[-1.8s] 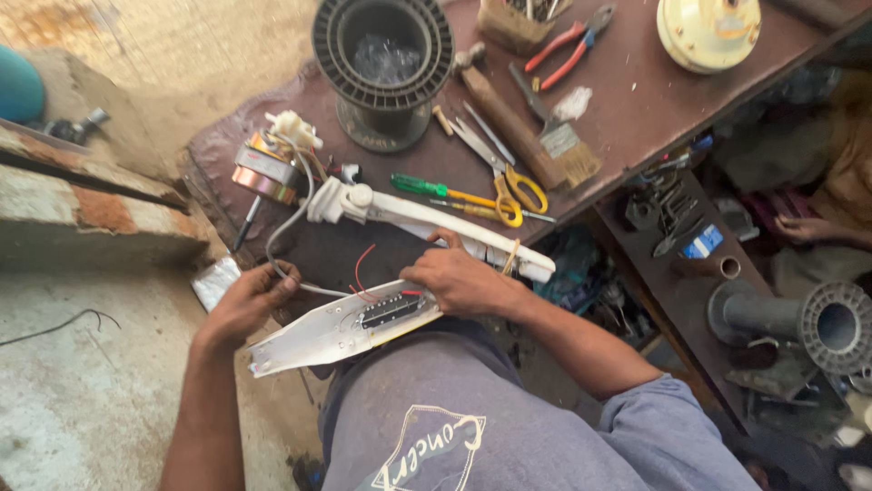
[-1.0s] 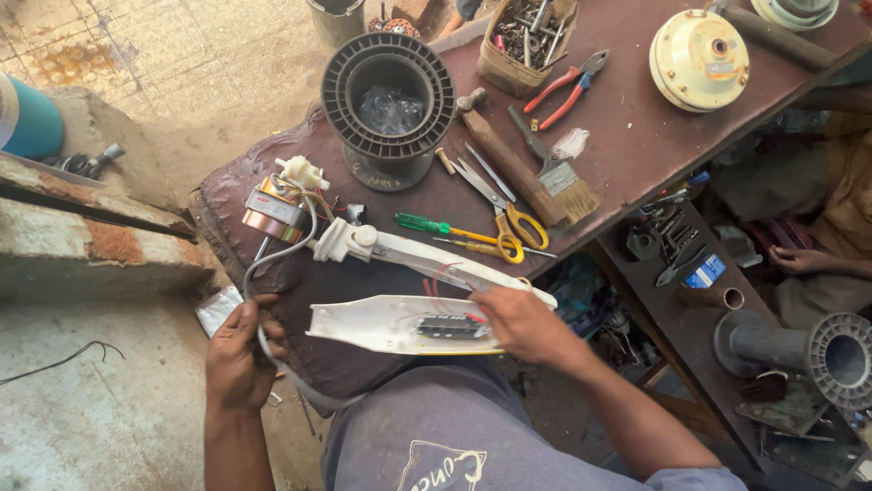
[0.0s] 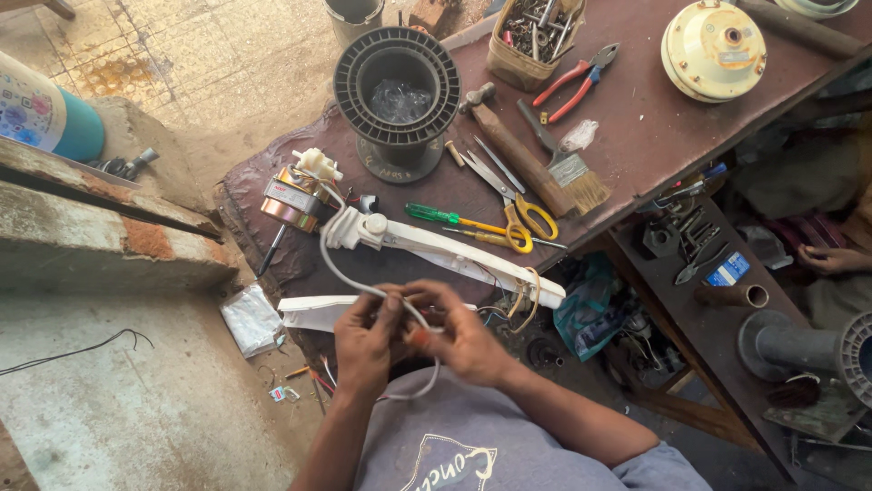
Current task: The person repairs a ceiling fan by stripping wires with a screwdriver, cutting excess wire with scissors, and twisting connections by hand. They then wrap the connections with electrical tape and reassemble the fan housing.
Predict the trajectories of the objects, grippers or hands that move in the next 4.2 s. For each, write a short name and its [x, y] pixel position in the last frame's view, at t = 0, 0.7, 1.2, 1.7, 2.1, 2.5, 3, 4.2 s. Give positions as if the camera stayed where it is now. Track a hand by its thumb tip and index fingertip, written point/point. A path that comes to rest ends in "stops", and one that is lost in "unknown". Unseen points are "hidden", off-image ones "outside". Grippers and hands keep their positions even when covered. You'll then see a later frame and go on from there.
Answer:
grey cable with colored wires: [395, 299] [334, 287] [344, 293] [361, 306] [394, 298] [414, 304] [444, 307] [291, 253]
left hand: [392, 301]/[401, 298] [257, 276]/[268, 270] [303, 279]/[245, 279] [439, 339]/[447, 339] [452, 328]/[468, 328] [481, 340]/[485, 317] [412, 322]/[406, 306] [339, 306]/[351, 300]
right hand: [416, 337]/[407, 291] [511, 325]/[498, 307] [535, 311]/[512, 301] [579, 197]/[583, 184] [564, 267]/[558, 232] [538, 259]/[533, 262] [741, 234]/[747, 235] [396, 222]/[395, 212]

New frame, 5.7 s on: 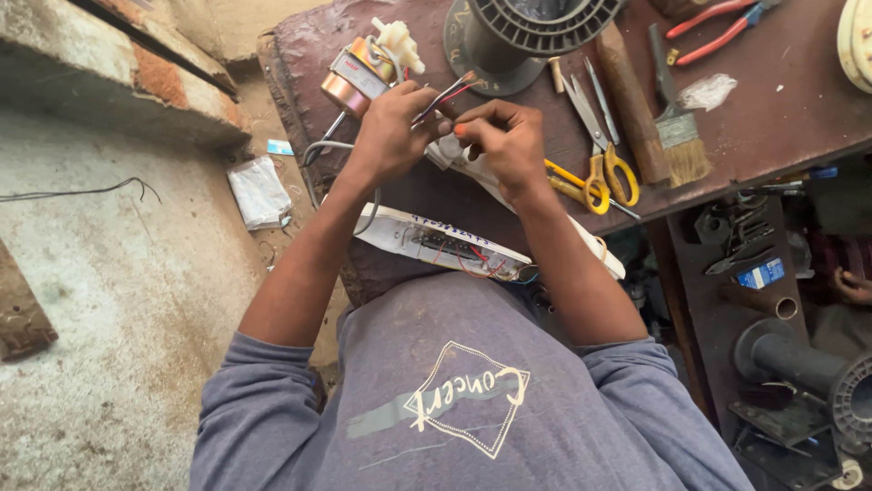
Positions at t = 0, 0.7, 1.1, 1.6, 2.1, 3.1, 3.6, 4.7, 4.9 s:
grey cable with colored wires: [313, 157] [317, 146] [318, 147] [324, 144] [324, 145] stops
left hand: [450, 127]/[443, 107] [451, 125]/[444, 104] [448, 127]/[446, 115] [448, 122]/[448, 110] [445, 131]/[446, 120] [443, 133]/[442, 119] [447, 132]/[443, 119] [442, 115]/[443, 100] [440, 113]/[441, 98]
right hand: [465, 127]/[459, 124] [474, 123]/[467, 124] [477, 113]/[474, 104] [457, 125]/[465, 120] [455, 131]/[465, 134] [456, 132]/[452, 109] [456, 137]/[453, 124] [454, 118]/[469, 119] [452, 113]/[471, 121]

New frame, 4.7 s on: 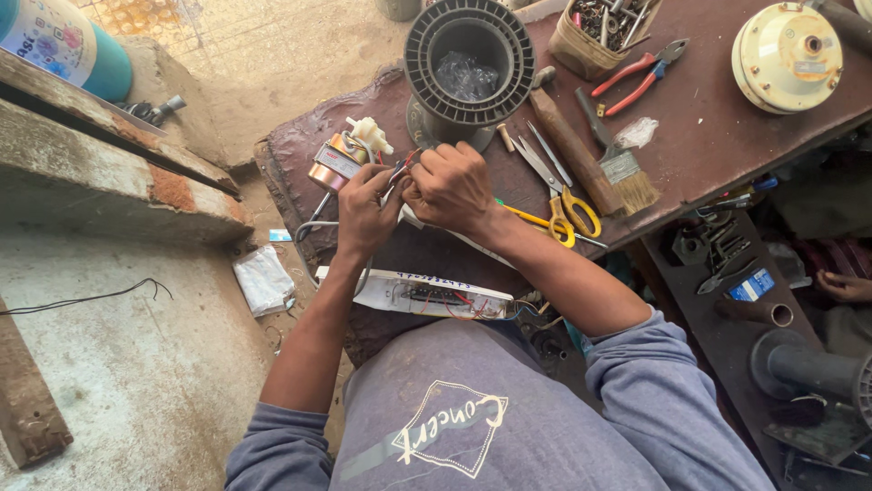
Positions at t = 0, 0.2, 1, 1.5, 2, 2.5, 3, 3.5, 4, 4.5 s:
grey cable with colored wires: [311, 225] [309, 225] [309, 218] [294, 223] [358, 241] [356, 240] [353, 242] [336, 136] [315, 224] [331, 253]
yellow-handled scissors: [561, 194] [561, 194] [556, 194] [559, 218] [448, 216] [445, 214] [421, 217] [405, 214] [399, 213] [412, 218]
left hand: [404, 181]/[403, 169] [401, 179]/[401, 167] [404, 178]/[401, 179] [387, 181]/[384, 181] [359, 166]/[363, 163] [349, 168]/[350, 169] [344, 158]/[350, 174] [322, 102]/[332, 104] [307, 157]/[320, 134] [315, 175]/[321, 172]
right hand: [413, 182]/[426, 181] [410, 178]/[427, 182] [562, 222]/[578, 203] [570, 249]/[570, 223] [463, 269]/[477, 237] [459, 270]/[472, 237] [443, 271]/[449, 241] [437, 266]/[432, 237] [428, 281]/[424, 246] [421, 277]/[432, 240]

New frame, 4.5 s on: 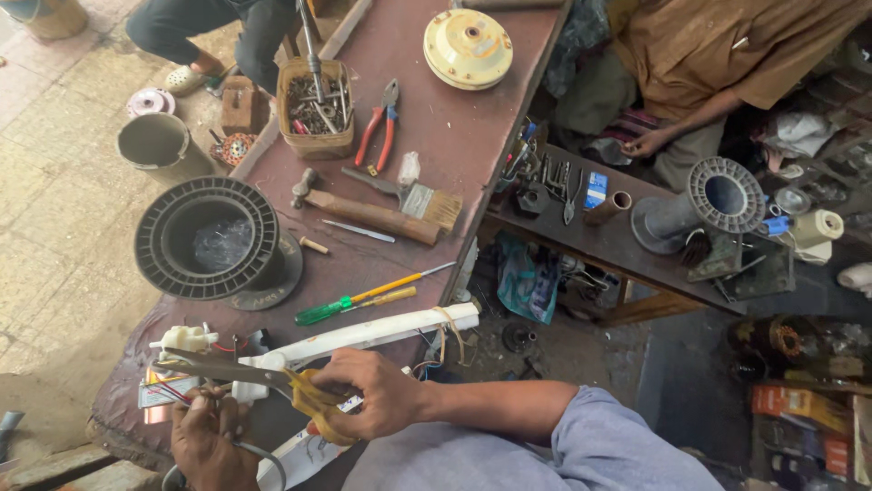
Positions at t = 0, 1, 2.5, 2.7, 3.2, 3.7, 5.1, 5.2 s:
grey cable with colored wires: [262, 454] [206, 464] [209, 459] [204, 461] [207, 466] [205, 470] [195, 480] [198, 479]
yellow-handled scissors: [286, 383] [270, 380] [228, 386] [231, 387] [225, 393] [196, 418] [234, 401] [216, 441]
left hand: [200, 402]/[203, 395] [240, 386]/[245, 380] [250, 363]/[256, 357] [253, 361]/[262, 359] [247, 368]/[257, 365] [240, 370]/[253, 362] [252, 369]/[264, 363] [258, 366]/[269, 360]
right hand: [327, 424]/[315, 386] [345, 385]/[343, 350] [335, 339]/[335, 319] [343, 358]/[342, 317] [349, 357]/[338, 308] [318, 354]/[314, 320] [331, 328]/[318, 315] [291, 350]/[274, 337]

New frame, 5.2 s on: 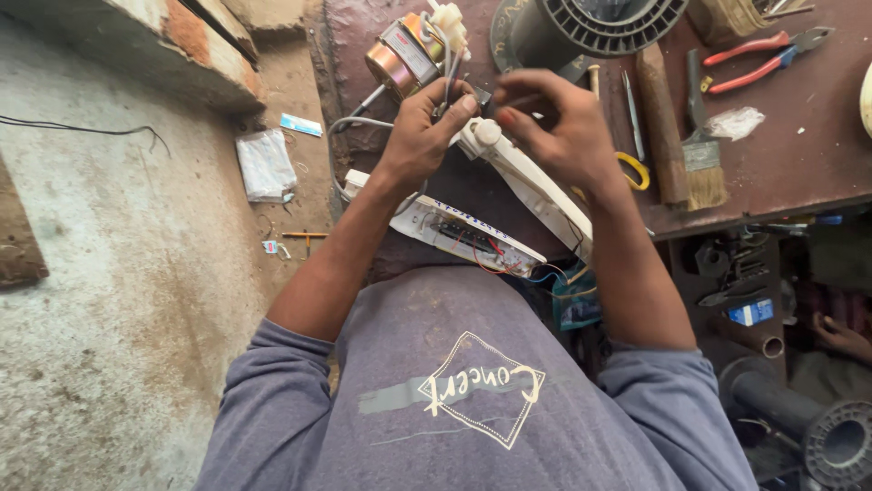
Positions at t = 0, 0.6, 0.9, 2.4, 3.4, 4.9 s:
left hand: [471, 101]/[476, 106] [481, 96]/[463, 97] [464, 90]/[458, 93] [455, 91]/[448, 82] [454, 105]/[451, 100] [470, 159]/[465, 141]
right hand: [508, 123]/[509, 95] [476, 98]/[492, 86] [549, 93]/[555, 80] [465, 98]/[473, 85] [486, 115]/[497, 85] [483, 156]/[478, 150]

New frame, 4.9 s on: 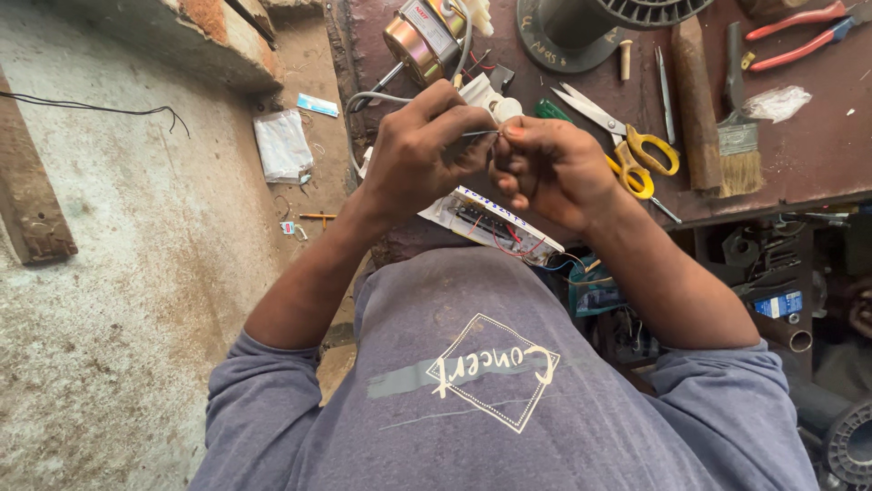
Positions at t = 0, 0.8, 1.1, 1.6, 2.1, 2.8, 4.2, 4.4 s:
grey cable with colored wires: [357, 98] [355, 107] [343, 110] [389, 111] [347, 105] stops
left hand: [491, 143]/[486, 124] [452, 168]/[451, 157] [425, 116]/[420, 104] [420, 94]/[415, 85] [457, 87]/[448, 75] [477, 105]/[470, 79] [474, 105]/[477, 88] [475, 108]/[478, 90]
right hand: [504, 140]/[499, 134] [478, 161]/[483, 157] [451, 115]/[470, 85] [448, 90]/[451, 78] [481, 96]/[477, 82] [483, 92]/[491, 89] [497, 106]/[504, 87] [493, 99]/[495, 92]

